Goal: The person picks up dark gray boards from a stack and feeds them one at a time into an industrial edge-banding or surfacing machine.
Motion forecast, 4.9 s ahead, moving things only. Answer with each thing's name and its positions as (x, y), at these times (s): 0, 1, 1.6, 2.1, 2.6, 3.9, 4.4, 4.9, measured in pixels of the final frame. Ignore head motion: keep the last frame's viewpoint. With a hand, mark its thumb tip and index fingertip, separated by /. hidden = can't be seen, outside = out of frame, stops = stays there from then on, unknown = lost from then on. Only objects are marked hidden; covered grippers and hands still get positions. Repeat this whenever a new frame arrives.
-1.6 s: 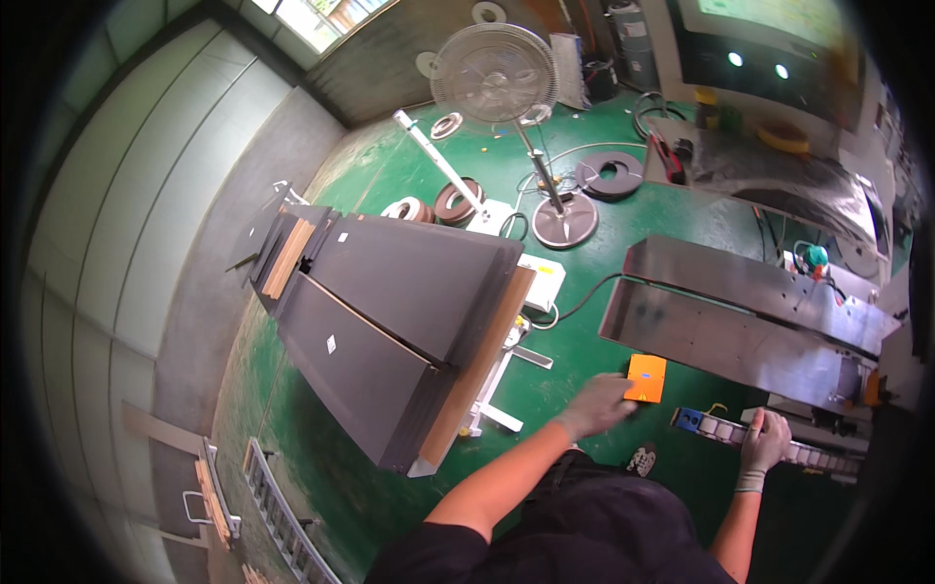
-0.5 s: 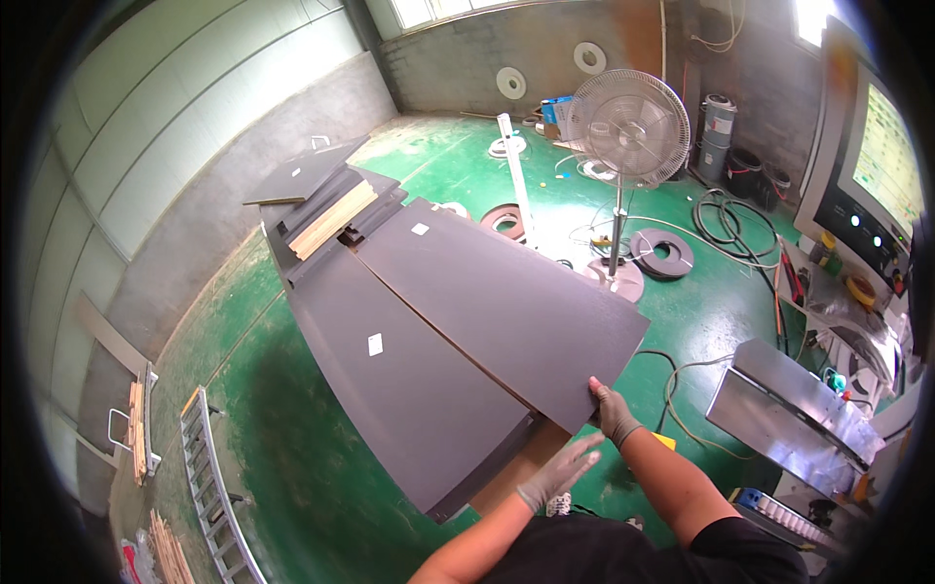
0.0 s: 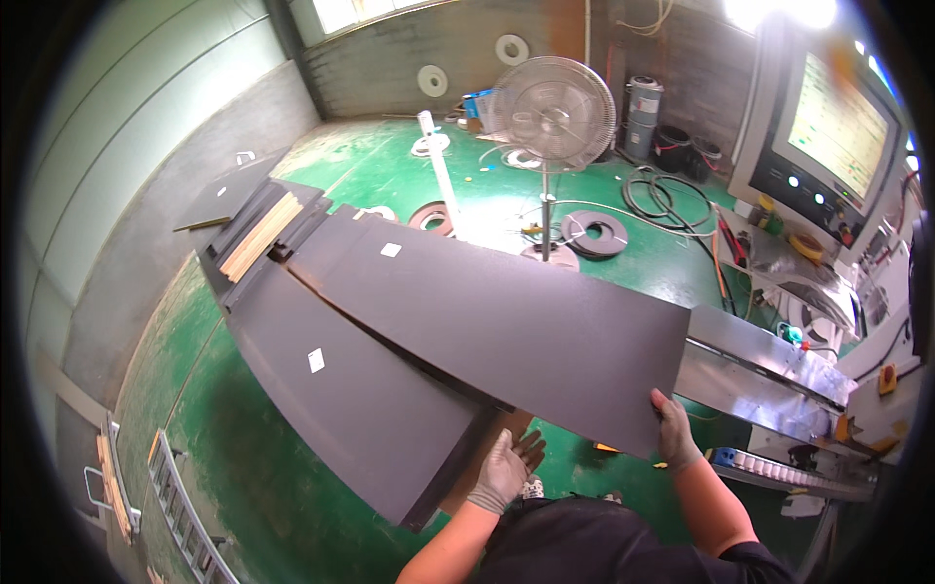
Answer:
long dark gray board with white label: (497, 324) (707, 418) (780, 427) (812, 432) (814, 443) (850, 450) hidden hidden
left hand: (505, 432)/(527, 426) (497, 402)/(522, 395) (589, 437)/(607, 444) (657, 497)/(637, 508) (677, 410)/(679, 376) (736, 416)/(740, 393) (391, 459)/(373, 464) (367, 511)/(383, 519)
right hand: (657, 393)/(640, 394) (762, 499)/(771, 493) (797, 491)/(798, 488) (817, 500)/(825, 495) (772, 491)/(777, 485) (807, 481)/(809, 478) (684, 448)/(690, 449) (667, 444)/(669, 444)

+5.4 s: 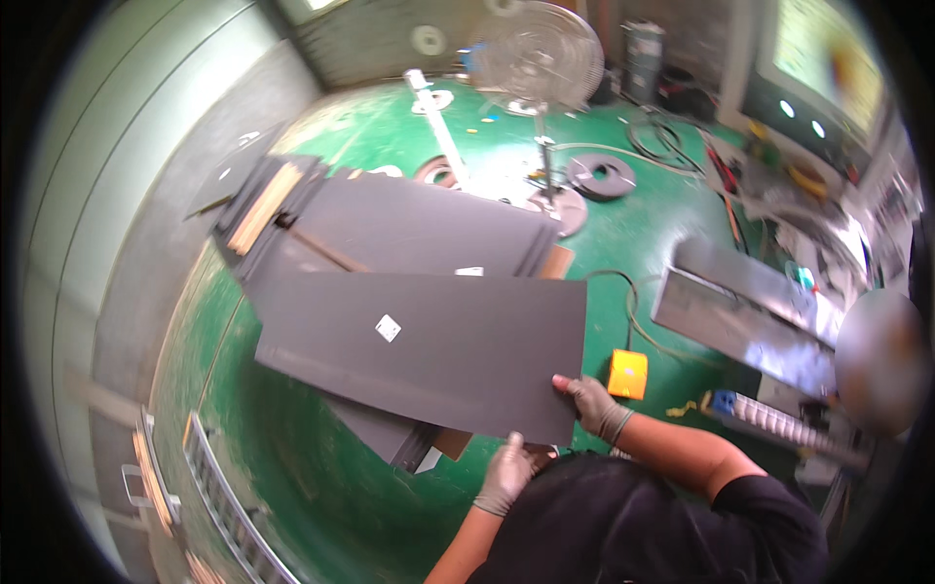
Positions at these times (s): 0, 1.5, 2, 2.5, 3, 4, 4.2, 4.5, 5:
dark gray board with white label: (427, 347) (805, 371) (817, 393) (827, 399) (837, 419) hidden hidden hidden hidden
dark gray board with white label: (351, 380) hidden hidden hidden hidden (347, 328) (345, 336) (359, 368) (438, 388)
left hand: (514, 431)/(536, 428) (626, 403)/(645, 415) (731, 462)/(708, 470) (710, 332)/(715, 299) (770, 345)/(769, 317) (380, 433)/(388, 444) (381, 443)/(398, 451) (443, 475)/(468, 478) (422, 444)/(442, 441)
right hand: (555, 378)/(545, 385) (794, 454)/(798, 447) (831, 470)/(840, 466) (800, 459)/(809, 457) (831, 463)/(838, 465) (764, 379)/(766, 380) (667, 373)/(668, 368) (549, 454)/(550, 449) (624, 419)/(619, 430)

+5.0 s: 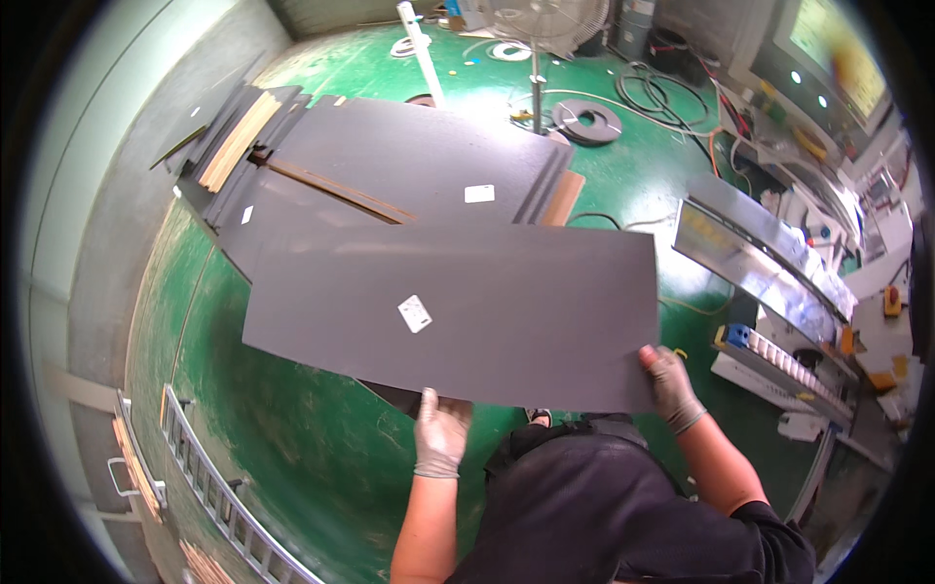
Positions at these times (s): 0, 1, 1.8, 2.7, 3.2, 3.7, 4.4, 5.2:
dark gray board with white label: (453, 314) (701, 317) (798, 320) (812, 333) (815, 355) (839, 367) (865, 400) hidden
dark gray board with white label: (299, 219) (299, 219) (299, 219) (299, 219) (299, 219) hidden hidden (328, 278)
left hand: (425, 388)/(446, 383) (457, 350)/(488, 338) (605, 301)/(614, 312) (702, 269)/(703, 238) (744, 291)/(748, 258) (744, 294)/(745, 264) (730, 281)/(731, 265) (361, 386)/(361, 405)
right hand: (644, 348)/(637, 360) (767, 381)/(776, 377) (796, 385)/(796, 384) (796, 395)/(807, 391) (816, 406)/(817, 406) (794, 397)/(803, 394) (794, 352)/(796, 359) (749, 334)/(751, 350)

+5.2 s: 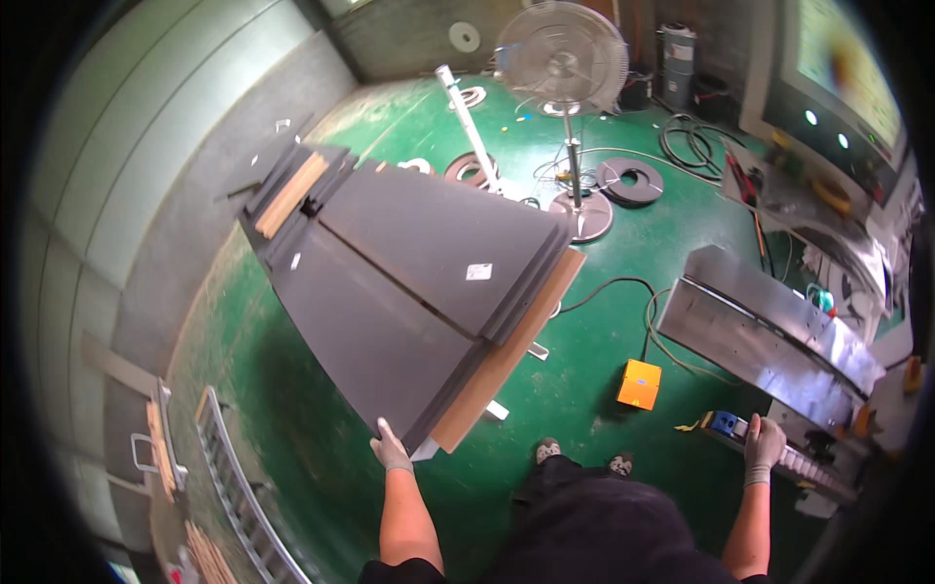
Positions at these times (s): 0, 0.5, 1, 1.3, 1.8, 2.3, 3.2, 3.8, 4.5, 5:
dark gray board with white label: (365, 321) (353, 337) (345, 351) (379, 367) (573, 379) (716, 406) (840, 412) (807, 416) (844, 415) (876, 451)
left hand: (378, 417)/(378, 433) (405, 461)/(423, 470) (450, 454)/(480, 453) (428, 415)/(448, 404) (408, 401)/(430, 387) (493, 381)/(510, 374) (608, 395)/(628, 407) (712, 478)/(704, 492) (729, 379)/(744, 354) (773, 383)/(781, 355)
right hand: (756, 415)/(758, 432) (733, 393)/(739, 402) (494, 435)/(497, 433) (588, 443)/(582, 429) (715, 439)/(712, 446) (762, 466)/(753, 481) (793, 475)/(796, 472) (828, 502)/(839, 495) (802, 489)/(806, 486) (795, 475)/(803, 472)

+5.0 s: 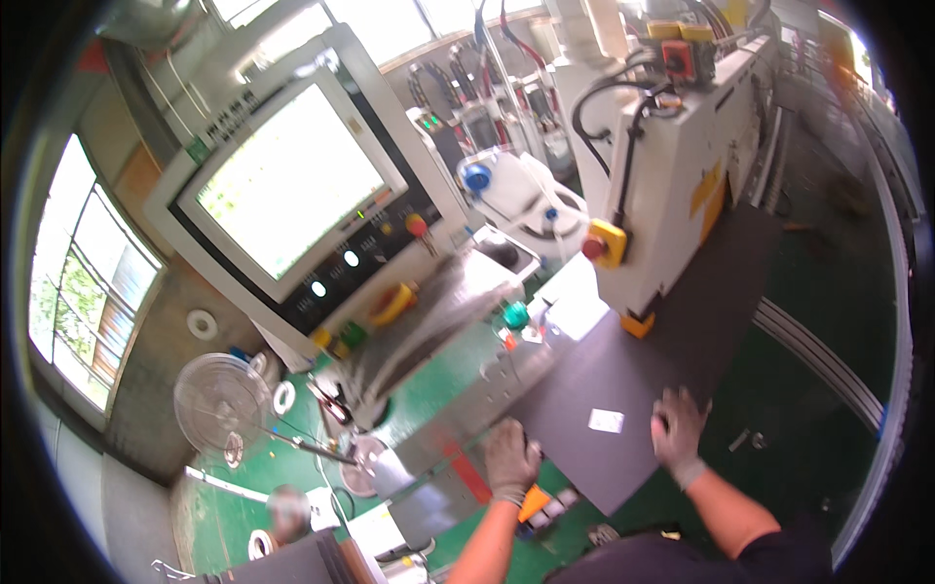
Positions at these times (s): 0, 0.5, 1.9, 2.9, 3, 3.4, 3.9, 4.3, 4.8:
dark gray board with white label: (665, 350) (701, 312) hidden hidden hidden hidden hidden hidden hidden
notched dark gray board with groove: hidden hidden outside outside outside outside (461, 570) (496, 534) (488, 504)
left hand: (538, 443)/(518, 422) (545, 445)/(527, 424) outside outside outside outside outside outside outside/(461, 580)
right hand: (656, 423)/(659, 410) (686, 394)/(685, 390) (526, 487)/(543, 484) outside outside outside (583, 493)/(609, 483) (630, 452)/(634, 439) (628, 477)/(632, 460)

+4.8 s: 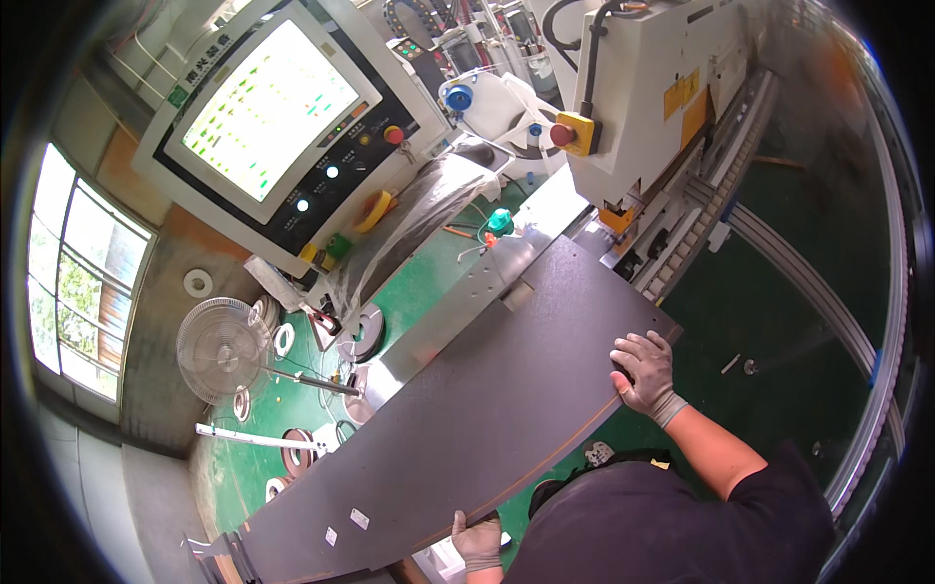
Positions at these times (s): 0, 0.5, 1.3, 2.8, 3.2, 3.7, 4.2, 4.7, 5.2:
notched dark gray board with groove: (482, 416) (539, 372) (601, 317) (706, 182) hidden hidden hidden hidden hidden
grooved dark gray board with white label: outside outside outside outside outside outside outside outside (405, 568)
left hand: (454, 511)/(459, 496) (532, 493)/(547, 494) (510, 397)/(494, 374) (524, 330)/(500, 311) (509, 435)/(493, 420) outside outside outside outside
right hand: (614, 374)/(617, 356) (673, 311)/(672, 297) (640, 347)/(640, 331) (695, 250)/(701, 238) (522, 405)/(539, 400) (532, 389)/(532, 381) (517, 415)/(522, 408) (465, 583)/(470, 577) (455, 548)/(444, 541)

